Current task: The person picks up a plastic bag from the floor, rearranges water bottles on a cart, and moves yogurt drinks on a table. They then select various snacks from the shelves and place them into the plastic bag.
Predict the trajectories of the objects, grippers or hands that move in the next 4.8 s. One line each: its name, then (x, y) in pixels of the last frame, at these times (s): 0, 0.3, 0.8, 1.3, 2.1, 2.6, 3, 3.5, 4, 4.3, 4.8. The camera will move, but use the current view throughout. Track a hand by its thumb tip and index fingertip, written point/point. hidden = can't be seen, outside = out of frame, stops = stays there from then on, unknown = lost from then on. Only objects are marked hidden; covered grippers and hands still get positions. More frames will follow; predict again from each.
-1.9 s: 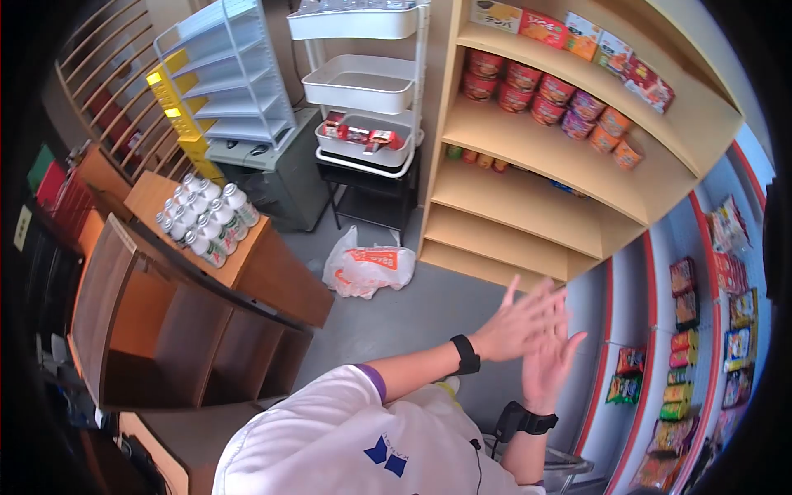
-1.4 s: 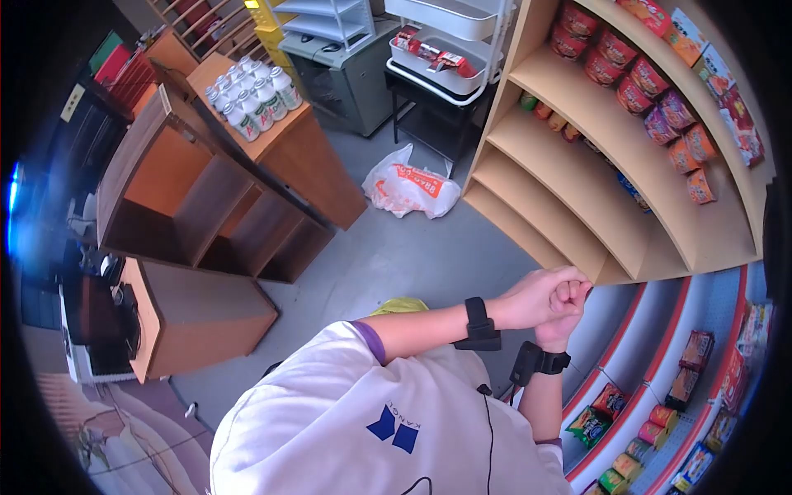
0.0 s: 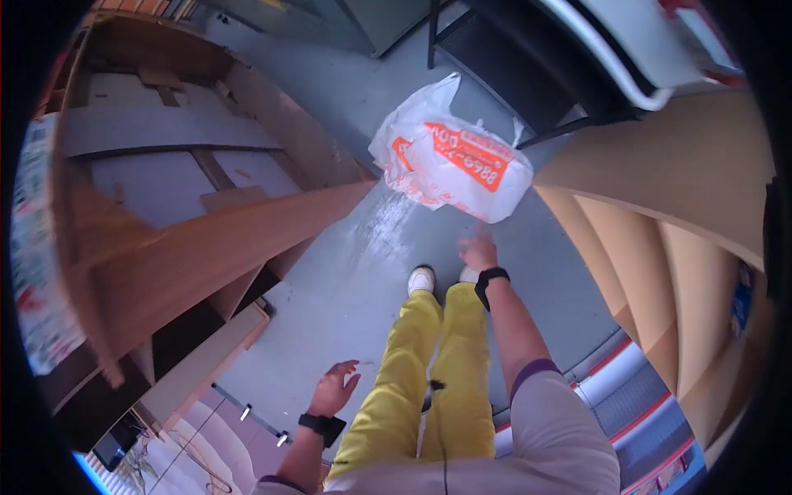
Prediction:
white plastic bag with orange print: (453, 158) (453, 158) (470, 170) (444, 157) (423, 154) (486, 59) (536, 86) (531, 73) (628, 126) stops
left hand: (358, 377)/(355, 364) (363, 343)/(361, 333) (403, 213)/(375, 225) (399, 257)/(400, 256) (389, 288)/(390, 285) (387, 287)/(388, 283) (426, 288)/(424, 279) (417, 272)/(415, 264) (418, 277)/(414, 261) (499, 311)/(498, 238) unknown
right hand: (460, 256)/(460, 243) (457, 213)/(459, 199) (544, 199)/(546, 189) (436, 193)/(442, 170) (420, 191)/(415, 184) (557, 72)/(554, 66) (572, 86)/(570, 81) (555, 87)/(553, 85) (455, 172)/(452, 178) (475, 244)/(427, 237) unknown

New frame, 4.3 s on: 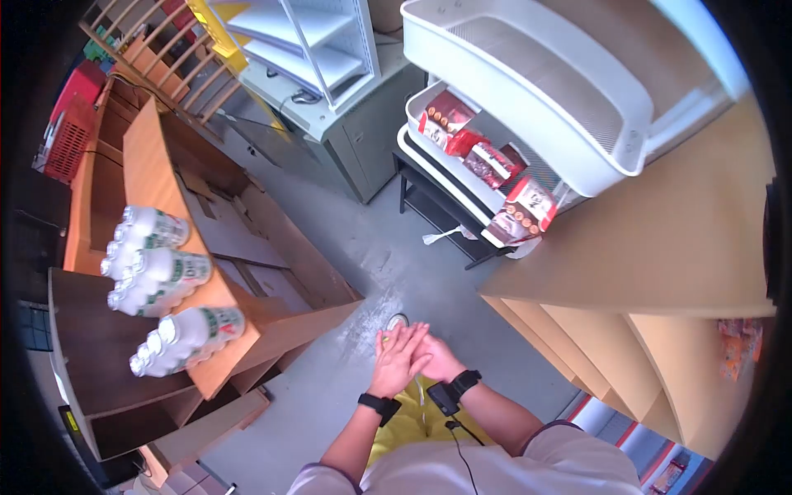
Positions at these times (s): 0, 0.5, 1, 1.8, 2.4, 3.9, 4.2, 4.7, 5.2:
left hand: (427, 352)/(422, 323) (479, 370)/(496, 319) (515, 401)/(533, 365) unknown
right hand: (417, 329)/(396, 327) (504, 331)/(470, 313) (512, 345)/(506, 330) unknown

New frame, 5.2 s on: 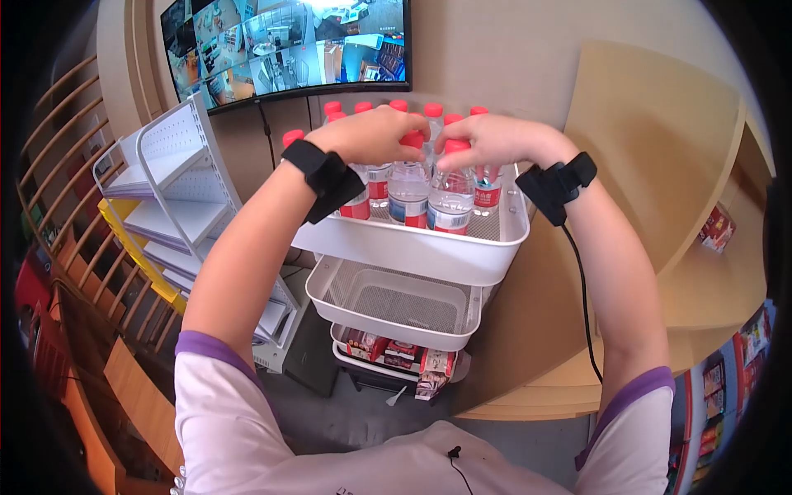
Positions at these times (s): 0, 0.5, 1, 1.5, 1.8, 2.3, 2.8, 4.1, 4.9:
red-capped water bottle: (452, 192) (490, 184) (492, 187) (492, 189) (489, 185) (491, 187) (493, 188) (478, 184) (474, 189)
red-capped water bottle: (408, 186) (435, 178) (438, 179) (451, 183) (446, 179) (448, 180) (452, 182) (438, 180) (437, 181)
left hand: (417, 157)/(422, 138) (432, 147)/(450, 136) (451, 149)/(451, 133) (458, 151)/(473, 137) (462, 148)/(461, 129) (459, 146)/(465, 132) (456, 156)/(470, 141) (449, 150)/(456, 132) (449, 149)/(456, 129)
right hand: (440, 167)/(445, 156) (500, 162)/(490, 152) (485, 150)/(495, 141) (489, 143)/(494, 139) (485, 145)/(500, 139) (484, 143)/(499, 141) (483, 145)/(496, 140) (474, 128)/(495, 129) (477, 160)/(476, 143)

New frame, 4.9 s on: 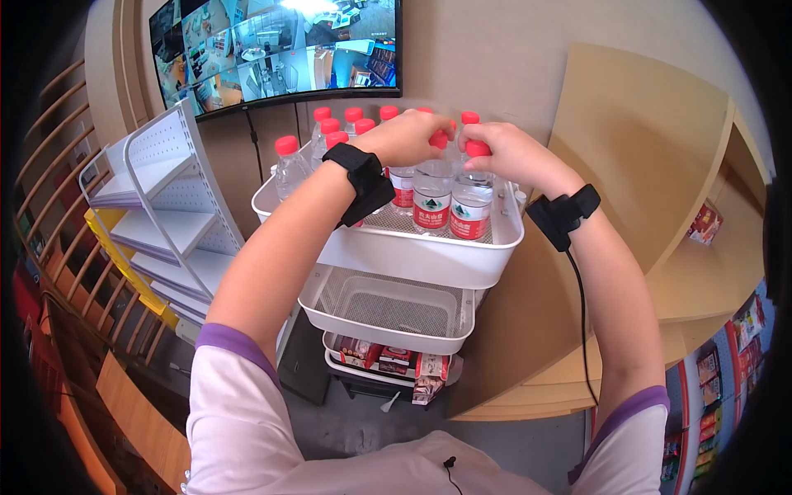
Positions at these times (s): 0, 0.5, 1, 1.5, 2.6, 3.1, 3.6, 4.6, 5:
red-capped water bottle: (470, 194) (465, 193) (450, 211) (450, 211) (450, 211) (450, 211) (450, 211) hidden hidden
red-capped water bottle: (351, 215) (351, 215) (336, 183) (383, 184) (382, 185) (383, 186) (368, 204) hidden hidden
red-capped water bottle: (291, 170) (290, 177) (289, 185) (301, 180) (341, 181) (342, 184) (329, 207) hidden hidden
left hand: (442, 155)/(449, 135) (417, 123)/(428, 92) (295, 155)/(309, 135) (301, 150)/(310, 132) (345, 150)/(357, 133) (346, 150)/(356, 129) (334, 189)/(337, 162) outside outside
right hand: (471, 166)/(470, 148) (476, 167)/(462, 145) (332, 164)/(322, 138) (384, 145)/(374, 137) (380, 155)/(375, 134) (380, 160)/(370, 137) (419, 262)/(406, 240) (470, 485)/(461, 483) outside

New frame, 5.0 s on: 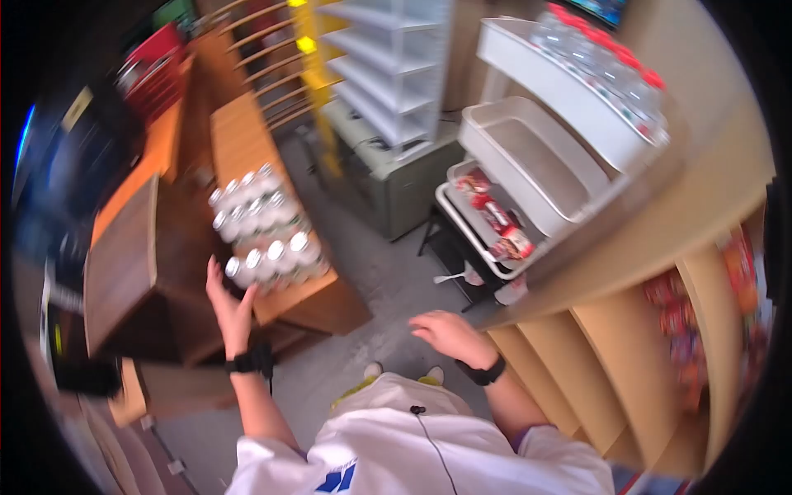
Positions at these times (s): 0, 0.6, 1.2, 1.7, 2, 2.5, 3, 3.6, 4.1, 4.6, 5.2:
four-pack of white yogurt drinks: (259, 219) (259, 219) (259, 219) (259, 219) (258, 221) (261, 233) stops
four-pack of white yogurt drinks: (246, 189) (246, 189) (246, 189) (246, 189) (246, 189) (246, 189) (246, 189) (246, 189) (246, 189) (254, 193) (262, 202)
left hand: (252, 287)/(215, 260) (255, 278)/(245, 261) (255, 287)/(241, 272) stops
right hand: (417, 333)/(413, 323) (304, 273)/(310, 233) (298, 261)/(306, 234) (282, 219)/(289, 191) (273, 218)/(268, 195) (277, 215)/(269, 207) (280, 213)/(268, 205) (277, 224)/(266, 209) (266, 205)/(259, 190) (262, 180)/(259, 172) (264, 190)/(258, 182)

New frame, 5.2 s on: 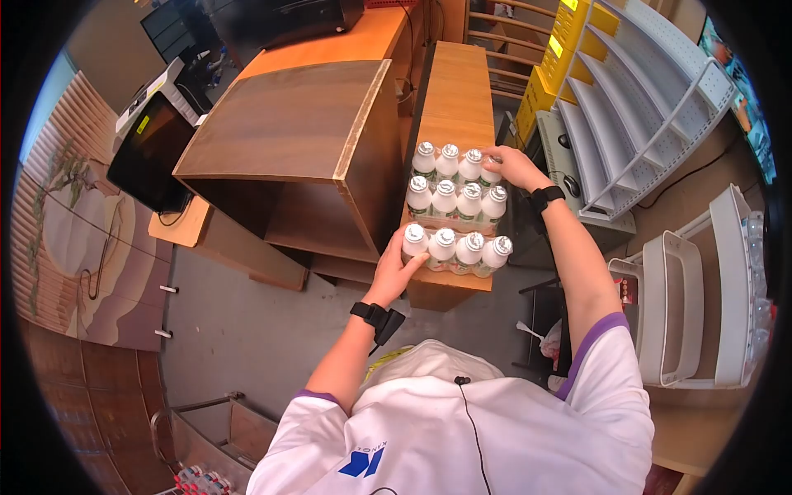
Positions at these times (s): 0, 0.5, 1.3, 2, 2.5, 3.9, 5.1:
four-pack of white yogurt drinks: (454, 249) (454, 248) (415, 217) (415, 217) (415, 217) hidden hidden
left hand: (427, 255)/(413, 226) (424, 253)/(412, 225) (411, 239)/(402, 213) (476, 376)/(491, 355) outside outside outside
right hand: (485, 166)/(481, 152) (511, 171)/(521, 153) (501, 361)/(501, 358) (474, 479)/(478, 472) outside outside outside

